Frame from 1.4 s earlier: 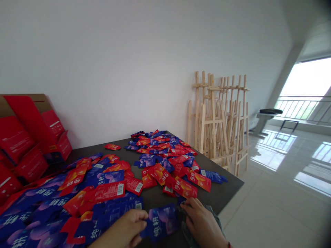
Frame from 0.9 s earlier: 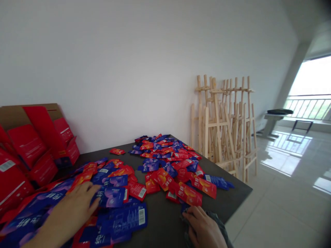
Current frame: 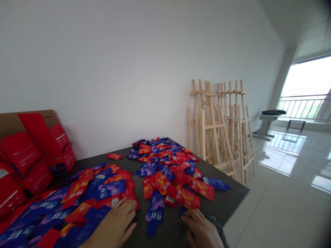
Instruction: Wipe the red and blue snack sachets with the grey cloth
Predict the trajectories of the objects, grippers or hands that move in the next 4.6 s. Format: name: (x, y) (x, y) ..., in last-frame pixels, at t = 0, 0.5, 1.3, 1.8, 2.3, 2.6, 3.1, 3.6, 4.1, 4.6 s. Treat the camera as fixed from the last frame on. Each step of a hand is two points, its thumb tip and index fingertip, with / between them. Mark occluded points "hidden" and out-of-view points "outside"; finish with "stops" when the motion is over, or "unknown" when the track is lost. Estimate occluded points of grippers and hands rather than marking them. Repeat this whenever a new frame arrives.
grey cloth: (215, 227) (215, 225) (216, 226) outside (207, 234) (223, 233) (207, 233) (207, 234) (212, 229) (220, 228)
blue snack sachet: (156, 210) (143, 206) (132, 219) stops
red snack sachet: (149, 187) (149, 187) (176, 227) (166, 236) (161, 243) (171, 242) (164, 244) (166, 231) (166, 236) (170, 234)
left hand: (133, 224)/(141, 214) (143, 224)/(151, 207) (172, 237)/(170, 228) outside/(149, 238) outside outside outside outside outside (158, 247)/outside
right hand: (192, 232)/(180, 220) (192, 231)/(181, 221) (192, 231)/(180, 221) (192, 228)/(180, 221) (173, 243)/(165, 234) (194, 227)/(186, 220) (184, 233)/(177, 232) outside (187, 230)/(180, 227) (201, 232)/(192, 233)

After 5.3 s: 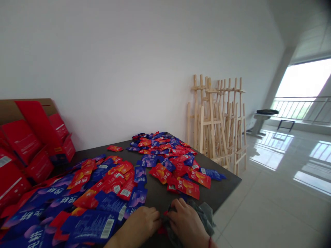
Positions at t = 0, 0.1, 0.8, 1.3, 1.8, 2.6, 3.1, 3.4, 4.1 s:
grey cloth: (204, 216) (204, 215) (207, 215) (212, 210) (211, 212) (205, 213) (202, 211) (203, 220) (203, 211)
red snack sachet: (163, 225) (165, 224) (168, 223) (116, 198) (104, 195) (94, 199) stops
red snack sachet: (188, 187) (188, 187) (188, 187) (188, 187) (174, 200) (168, 228) (167, 229) (174, 217) (170, 213)
left hand: (158, 225)/(158, 226) (157, 225)/(159, 225) (158, 225)/(159, 226) (110, 186)/(111, 185) (105, 191)/(104, 193) (160, 224)/(163, 214) (165, 221)/(167, 221) (159, 220)/(163, 221) (163, 220)/(165, 211)
right hand: (170, 221)/(167, 221) (177, 214)/(173, 215) (184, 215)/(178, 214) (194, 210)/(187, 203) (186, 211)/(178, 199) (178, 210)/(173, 203) (173, 224)/(168, 216) (196, 201)/(191, 199) (181, 205)/(176, 203)

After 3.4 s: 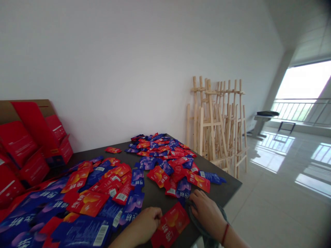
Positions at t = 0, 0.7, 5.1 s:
grey cloth: (203, 227) (203, 217) (210, 216)
red snack sachet: (171, 225) (168, 219) (104, 186)
left hand: (156, 226)/(160, 228) (160, 226)/(163, 217) (166, 203)/(171, 202)
right hand: (195, 206)/(190, 204) (180, 211)/(175, 208) (188, 214)/(183, 211)

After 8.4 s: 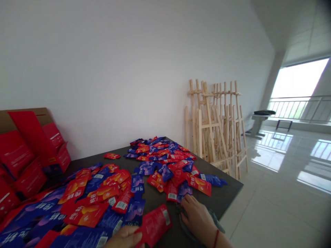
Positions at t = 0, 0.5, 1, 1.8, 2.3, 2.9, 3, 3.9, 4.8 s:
grey cloth: (211, 222) (207, 214) (207, 213) (196, 235) (206, 221) (204, 222) (208, 223) (217, 221) (209, 223)
blue snack sachet: (147, 169) (147, 169) (151, 166) (167, 226) (165, 224) (167, 229) (169, 228) (175, 223) (174, 233)
right hand: (185, 213)/(180, 208) (184, 214)/(178, 209) (184, 212)/(179, 208) (185, 209)/(182, 209) (184, 212)/(180, 207) (179, 221)/(172, 218) (184, 217)/(177, 213) (196, 210)/(191, 205) (186, 214)/(182, 210)

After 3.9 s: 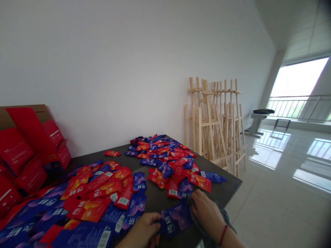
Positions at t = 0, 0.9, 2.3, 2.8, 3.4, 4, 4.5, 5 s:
grey cloth: (217, 216) (209, 219) (219, 210) (218, 209) (215, 218) (201, 217) (187, 230) (196, 222)
blue snack sachet: (175, 218) (175, 228) (91, 190) stops
red snack sachet: (157, 178) (157, 178) (157, 178) (160, 180) (168, 206) (160, 204) (162, 221) (160, 241)
red snack sachet: hidden hidden hidden hidden (171, 215) (160, 197) stops
left hand: (163, 224)/(166, 224) (161, 236)/(163, 239) unknown
right hand: (196, 206)/(191, 202) (187, 210)/(183, 206) (196, 203)/(191, 202) (197, 203)/(193, 201) (195, 205)/(191, 203) (174, 210)/(168, 206) (182, 210)/(177, 208) (169, 221)/(164, 218)

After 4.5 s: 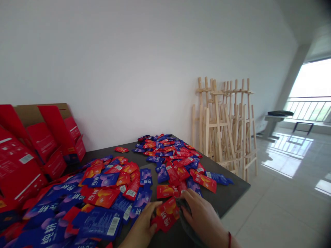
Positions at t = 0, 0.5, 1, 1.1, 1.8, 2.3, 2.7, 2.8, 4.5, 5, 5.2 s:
grey cloth: (190, 225) (200, 219) (209, 221) (201, 224) (196, 217) (206, 218) (206, 217) (203, 221) (214, 217) (218, 220) (213, 221)
red snack sachet: (167, 214) (163, 232) (166, 227) (168, 219) (169, 215) (168, 228) (165, 230) (168, 222) (127, 188) stops
red snack sachet: (167, 192) (167, 192) (167, 192) (167, 192) (167, 192) (167, 192) (167, 192) (167, 192) (156, 221) (170, 217) (173, 218)
left hand: (154, 232)/(165, 205) (155, 238)/(161, 208) (157, 232)/(163, 208) (159, 233)/(163, 209) (160, 232)/(162, 231) (164, 242)/(161, 242) (162, 239)/(162, 241) (163, 240)/(161, 243) (160, 211)/(163, 215) (162, 214)/(159, 205) (169, 247)/(171, 215)
right hand: (186, 206)/(181, 203) (173, 216)/(169, 212) (181, 218)/(176, 213) (170, 234)/(165, 224) (191, 201)/(186, 198) (181, 213)/(177, 210) (181, 224)/(177, 220) (175, 234)/(171, 227) (193, 213)/(187, 209) stops

